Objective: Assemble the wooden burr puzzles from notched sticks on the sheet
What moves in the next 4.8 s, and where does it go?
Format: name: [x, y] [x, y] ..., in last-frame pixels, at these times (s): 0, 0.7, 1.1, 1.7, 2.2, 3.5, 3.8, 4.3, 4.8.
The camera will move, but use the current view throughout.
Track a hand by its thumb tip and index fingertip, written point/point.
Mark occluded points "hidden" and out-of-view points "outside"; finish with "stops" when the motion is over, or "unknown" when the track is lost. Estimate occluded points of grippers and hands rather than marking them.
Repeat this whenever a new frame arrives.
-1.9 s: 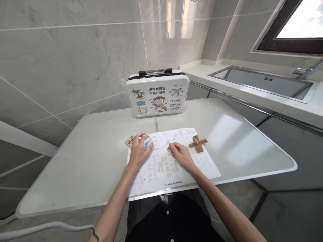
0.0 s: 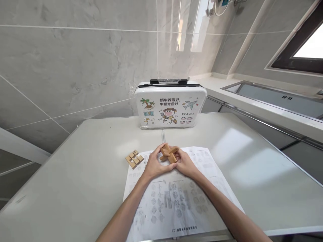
flat wooden piece with oval slot: [170, 155] [169, 153] [169, 156] [169, 157] [169, 156] [163, 151] [166, 153] [168, 153] [172, 157]
flat notched wooden piece: [166, 153] [164, 153] [168, 157] [167, 158] [167, 159] [159, 147] [162, 148] [163, 148] [167, 154]
left hand: [175, 164]/[168, 143] [174, 164]/[167, 143] [174, 164]/[169, 145] [169, 161]/[170, 146] [168, 160]/[168, 145] [167, 157]/[157, 140] [169, 160]/[161, 144] [169, 157]/[164, 143] [166, 153]/[170, 155]
right hand: [169, 161]/[166, 150] [174, 151]/[172, 153] [180, 144]/[174, 148] [173, 152]/[176, 154] [174, 151]/[176, 154] [167, 161]/[166, 150] [172, 152]/[166, 149] [172, 154]/[164, 150] [174, 153]/[168, 152]

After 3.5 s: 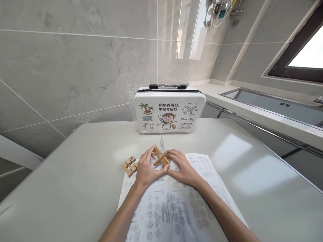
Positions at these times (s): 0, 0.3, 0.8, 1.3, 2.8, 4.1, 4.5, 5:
flat wooden piece with oval slot: [161, 158] [165, 160] [167, 161] [171, 165] [174, 164] [159, 163] [154, 159] [149, 155]
flat wooden piece with C-shaped notch: [164, 161] [166, 162] hidden hidden [144, 159] stops
flat notched wooden piece: [158, 153] [161, 155] [162, 155] [166, 162] [160, 157] hidden hidden [139, 163]
left hand: [166, 165]/[156, 146] [168, 168]/[160, 150] [168, 165]/[163, 149] [165, 160]/[169, 163] [156, 156]/[157, 156] [163, 162]/[163, 155] [157, 157]/[156, 155] [163, 167]/[163, 172]
right hand: [166, 169]/[165, 157] [171, 160]/[165, 156] [171, 162]/[162, 158] [173, 161]/[167, 159] [173, 158]/[171, 154] [168, 163]/[162, 159] [169, 164]/[163, 160] [170, 163]/[165, 161]

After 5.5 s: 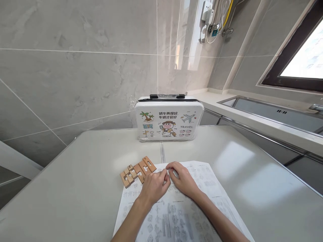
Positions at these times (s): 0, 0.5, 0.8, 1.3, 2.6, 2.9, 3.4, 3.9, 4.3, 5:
light notched wooden stick: [125, 179] [125, 179] [125, 179] [125, 179] [125, 172] [139, 175] [167, 182] [166, 178] [171, 176] [170, 175]
light notched wooden stick: [129, 176] [129, 176] [129, 176] [129, 176] [129, 169] [170, 182] [173, 186] stops
light notched wooden stick: [133, 172] [133, 172] [133, 172] [133, 172] [132, 166] [173, 180] [177, 183] [176, 184] [176, 180] [176, 172]
left hand: [166, 177]/[165, 182] [167, 177]/[167, 182] [167, 176]/[166, 182] [168, 176]/[166, 183] [139, 169]/[129, 160] [180, 190]/[173, 170] [178, 198]/[171, 172] [177, 191]/[169, 168] [181, 189]/[171, 166] [178, 184]/[170, 165]
right hand: [172, 171]/[166, 171] [171, 171]/[167, 172] [172, 170]/[168, 172] [172, 171]/[168, 170] [172, 171]/[168, 171] [176, 162]/[173, 162] [177, 163]/[175, 164] [176, 177]/[174, 177] [176, 177]/[174, 175] [175, 167]/[172, 170]

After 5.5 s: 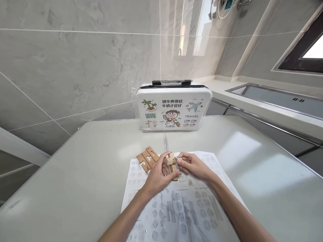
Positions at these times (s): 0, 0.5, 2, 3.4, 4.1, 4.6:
light notched wooden stick: [172, 164] [171, 163] [166, 158] [166, 156] [170, 161] [171, 164]
light notched wooden stick: [175, 177] [175, 177] [175, 173] [174, 156] [175, 158] [175, 161]
light notched wooden stick: [173, 161] [173, 161] [164, 155] [164, 154] [167, 157] [168, 159]
left hand: [181, 173]/[172, 155] [175, 165]/[174, 158] [175, 162]/[165, 150] [175, 162]/[164, 148] [178, 167]/[170, 153] [180, 170]/[173, 155]
right hand: [176, 160]/[179, 164] [176, 157]/[184, 168] [174, 166]/[174, 166] [177, 157]/[175, 154] [175, 160]/[174, 157] [174, 163]/[172, 160]

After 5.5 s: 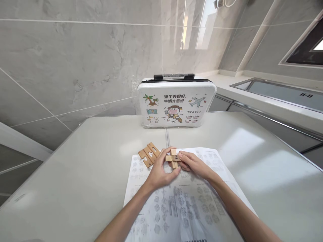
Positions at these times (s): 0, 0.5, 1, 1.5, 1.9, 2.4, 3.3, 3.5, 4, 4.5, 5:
flat wooden piece with oval slot: [154, 149] [159, 153] [156, 150] [161, 153] [173, 163] [173, 163] [174, 158] [174, 158] [174, 155] [176, 153] [180, 147]
flat wooden piece with C-shaped notch: [150, 154] hidden hidden hidden [166, 165] [167, 168] stops
flat notched wooden piece: [145, 158] hidden hidden hidden hidden [159, 164] [161, 163] [161, 160] [161, 156] [162, 148] [173, 153]
light notched wooden stick: [174, 159] [189, 139] [201, 140] stops
light notched wooden stick: [176, 159] [191, 139] [202, 141] stops
light notched wooden stick: [171, 158] [192, 138] [204, 141] stops
left hand: [179, 168]/[177, 149] [165, 155]/[160, 142] [162, 154]/[151, 141] [168, 159]/[159, 142] [177, 179]/[174, 149] [162, 157]/[158, 156] [162, 160]/[157, 160] [162, 159]/[159, 158] [164, 159]/[158, 159] [159, 150]/[157, 158] [170, 153]/[168, 163]
right hand: [177, 154]/[183, 165] [190, 141]/[189, 146] [199, 139]/[198, 143] [197, 139]/[194, 144] [177, 151]/[178, 151] [171, 175]/[170, 152] [171, 167]/[173, 148] [171, 167]/[173, 147] [172, 165]/[175, 145] [173, 159]/[178, 143] [184, 152]/[179, 141]

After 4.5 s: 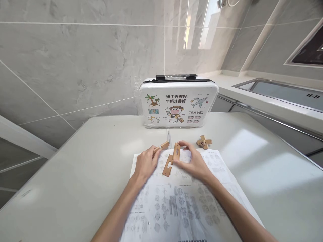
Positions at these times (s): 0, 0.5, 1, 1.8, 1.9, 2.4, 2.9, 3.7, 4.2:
flat wooden piece with oval slot: [177, 153] [181, 146] [181, 149] [178, 153] [178, 153] [174, 156] [174, 156] [162, 142] [175, 153]
flat wooden piece with C-shaped notch: [168, 166] [168, 166] [168, 166] [168, 166] [168, 166] [168, 166] [168, 166] [177, 151] [183, 148]
flat notched wooden piece: [163, 147] [174, 152] [174, 154] [173, 156] [173, 156] [176, 156] [175, 156] [162, 143] [169, 155]
left hand: [161, 150]/[159, 157] [171, 152]/[169, 162] [170, 154]/[168, 164] [170, 154]/[164, 162] [171, 154]/[164, 162] [172, 156]/[168, 163] [171, 155]/[168, 162] [161, 146]/[162, 150] [174, 156]/[174, 160]
right hand: [174, 159]/[179, 143] [185, 152]/[180, 141] [184, 159]/[178, 142] [181, 167]/[176, 147] [181, 167]/[176, 147] [177, 171]/[172, 146] [177, 170]/[174, 145] [174, 159]/[180, 143] [183, 155]/[184, 138]

